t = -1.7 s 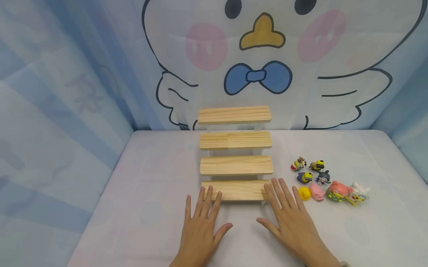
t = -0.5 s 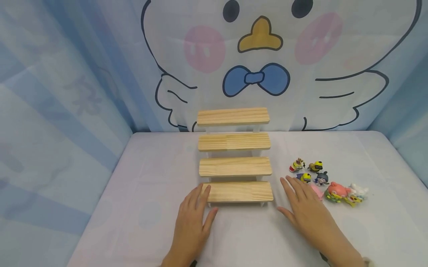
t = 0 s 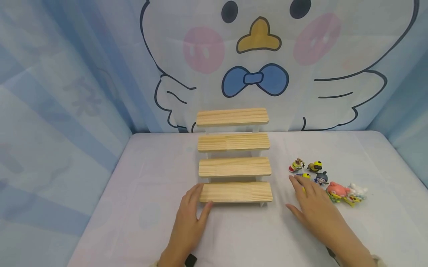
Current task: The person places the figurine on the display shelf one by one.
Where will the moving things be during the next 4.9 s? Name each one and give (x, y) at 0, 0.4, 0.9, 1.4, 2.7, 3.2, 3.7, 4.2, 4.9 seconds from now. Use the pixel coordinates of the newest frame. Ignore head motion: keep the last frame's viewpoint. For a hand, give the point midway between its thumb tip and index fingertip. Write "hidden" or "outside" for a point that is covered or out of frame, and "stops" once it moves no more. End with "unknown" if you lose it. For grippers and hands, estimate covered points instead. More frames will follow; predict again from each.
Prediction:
pink and green figurine: (336, 191) (336, 191) (336, 191) hidden (333, 192) (334, 193) (334, 192) (335, 190) (329, 181)
right hand: (288, 191) (296, 192) (305, 188) (313, 184) (331, 190) (332, 192) (333, 192) (333, 189) (326, 180)

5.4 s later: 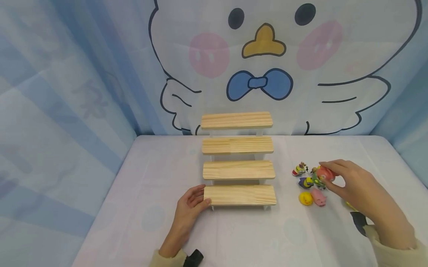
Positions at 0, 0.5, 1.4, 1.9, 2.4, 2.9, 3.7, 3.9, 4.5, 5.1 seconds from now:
pink and green figurine: (323, 177) (312, 174) (298, 167) (290, 161) (281, 156) (274, 150) (264, 141) (262, 139) (251, 129) (239, 119)
right hand: (320, 176) (310, 173) (296, 165) (288, 160) (280, 155) (273, 151) (262, 140) (260, 138) (250, 127) (237, 118)

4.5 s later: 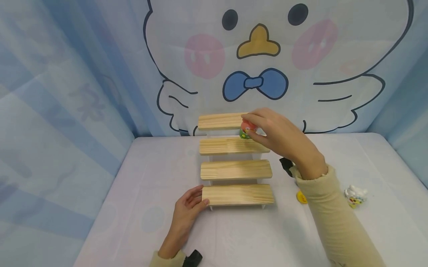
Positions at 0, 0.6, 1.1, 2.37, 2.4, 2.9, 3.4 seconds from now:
pink and green figurine: (247, 129) (235, 120) (226, 117) (217, 114) stops
right hand: (246, 128) (233, 119) (225, 115) (214, 111) stops

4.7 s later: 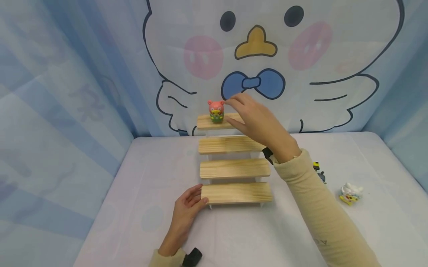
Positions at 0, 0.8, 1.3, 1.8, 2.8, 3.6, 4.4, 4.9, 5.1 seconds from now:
right hand: (226, 114) (241, 119) (249, 126) (262, 135) (284, 145) (305, 158) (320, 171) (323, 176) (324, 178)

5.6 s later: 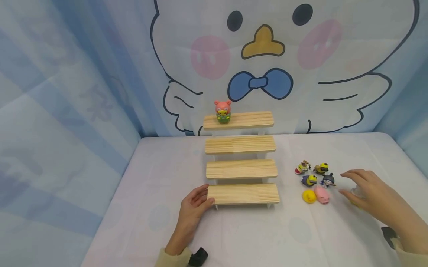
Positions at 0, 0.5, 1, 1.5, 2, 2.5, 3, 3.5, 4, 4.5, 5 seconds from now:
white and yellow figurine: (361, 199) (361, 199) (361, 199) (361, 195) (360, 196) (355, 193) (348, 187) (342, 181) (332, 174) (321, 168) (313, 163)
right hand: (339, 186) (341, 189) (348, 192) (353, 193) (353, 194) (349, 191) (344, 186) (337, 181) (327, 174) (317, 168) (309, 164)

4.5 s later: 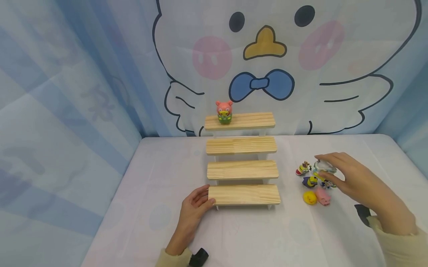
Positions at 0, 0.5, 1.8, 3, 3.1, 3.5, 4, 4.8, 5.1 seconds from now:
white and yellow figurine: (323, 170) (316, 165) (297, 153) (279, 140) (279, 138) (276, 133) (272, 126) (263, 117) (262, 114)
right hand: (318, 169) (310, 165) (291, 154) (274, 139) (274, 138) (271, 133) (267, 127) (258, 117) (257, 113)

